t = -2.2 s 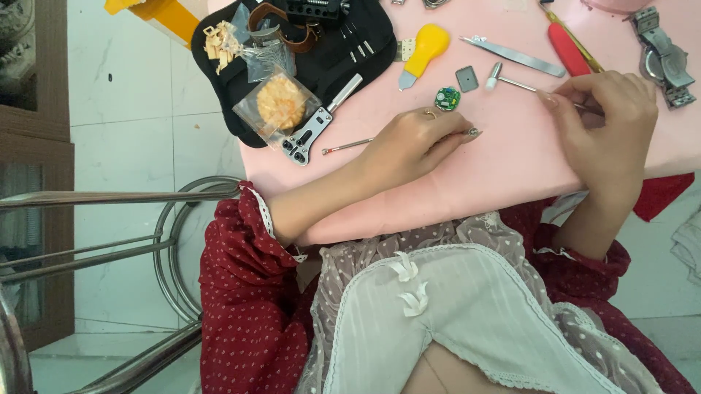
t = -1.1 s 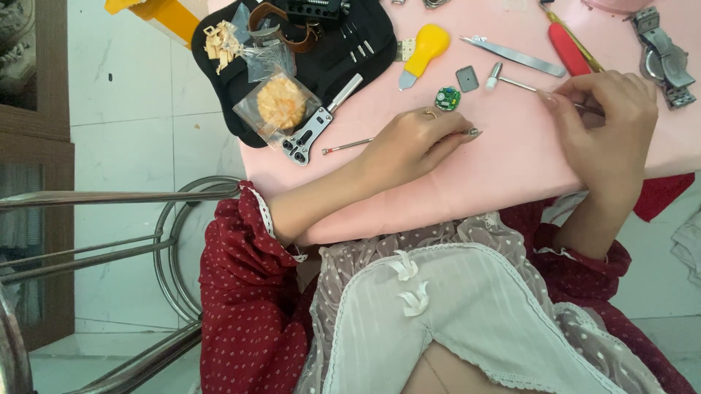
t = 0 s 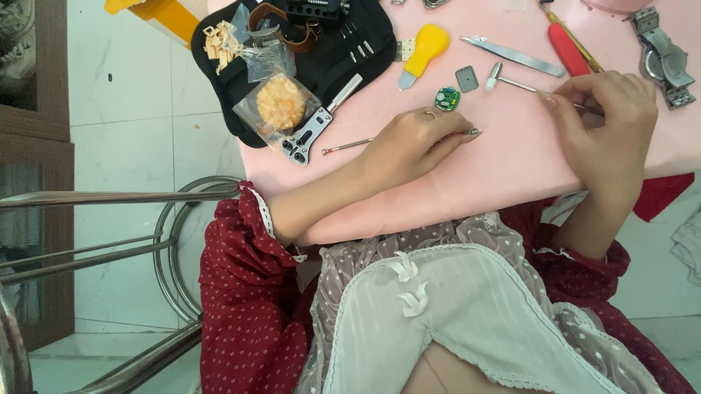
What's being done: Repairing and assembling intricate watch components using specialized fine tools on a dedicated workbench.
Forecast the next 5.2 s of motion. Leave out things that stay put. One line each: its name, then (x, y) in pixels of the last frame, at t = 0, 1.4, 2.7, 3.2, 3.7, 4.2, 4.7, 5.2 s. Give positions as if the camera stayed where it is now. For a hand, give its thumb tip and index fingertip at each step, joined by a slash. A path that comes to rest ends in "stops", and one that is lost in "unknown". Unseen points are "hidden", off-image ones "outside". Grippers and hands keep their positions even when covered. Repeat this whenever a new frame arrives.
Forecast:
small watchmaker's hammer: (533, 90) (533, 90) (534, 90) (533, 90) (534, 90) (532, 97) (532, 112) (537, 140)
right hand: (548, 93)/(563, 98) (545, 90)/(562, 97) (549, 92)/(562, 99) (546, 91)/(561, 97) (550, 93)/(563, 96) (547, 98)/(553, 108) (554, 105)/(551, 116) (563, 150)/(570, 138)

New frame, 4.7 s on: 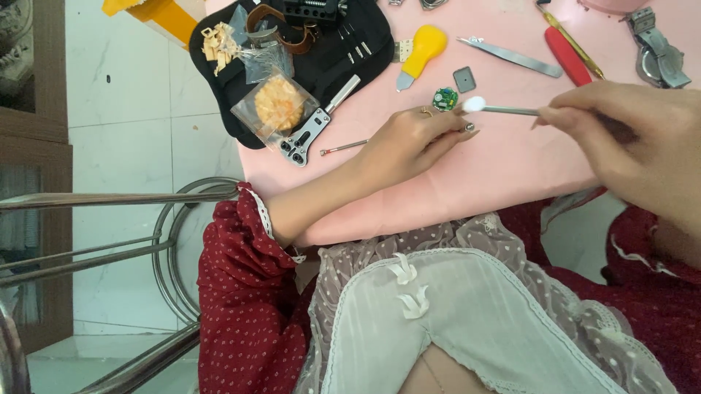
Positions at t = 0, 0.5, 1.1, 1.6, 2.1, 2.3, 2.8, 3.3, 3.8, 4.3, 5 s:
small watchmaker's hammer: (528, 112) (533, 139) (570, 115) (506, 111) (511, 120) stops
thin metal pin punch: (469, 127) (469, 128) (480, 146) (476, 142) (477, 124) (483, 128) (499, 125) (502, 113) (511, 108) stops
left hand: (464, 136)/(466, 126) (458, 133)/(464, 129) (464, 145)/(468, 137) (466, 143)/(465, 139) (466, 137)/(469, 125) (464, 143)/(469, 127) (470, 142)/(446, 134) (468, 140)/(459, 135) stops
right hand: (550, 105)/(547, 115) (559, 149)/(566, 137) (602, 118)/(601, 132) (511, 112)/(528, 110) (451, 124)/(461, 114) (459, 128)/(470, 121) (477, 122)/(481, 123) (490, 108)/(484, 116) (491, 104)/(494, 118) (487, 105)/(494, 117) (486, 106)/(493, 118)

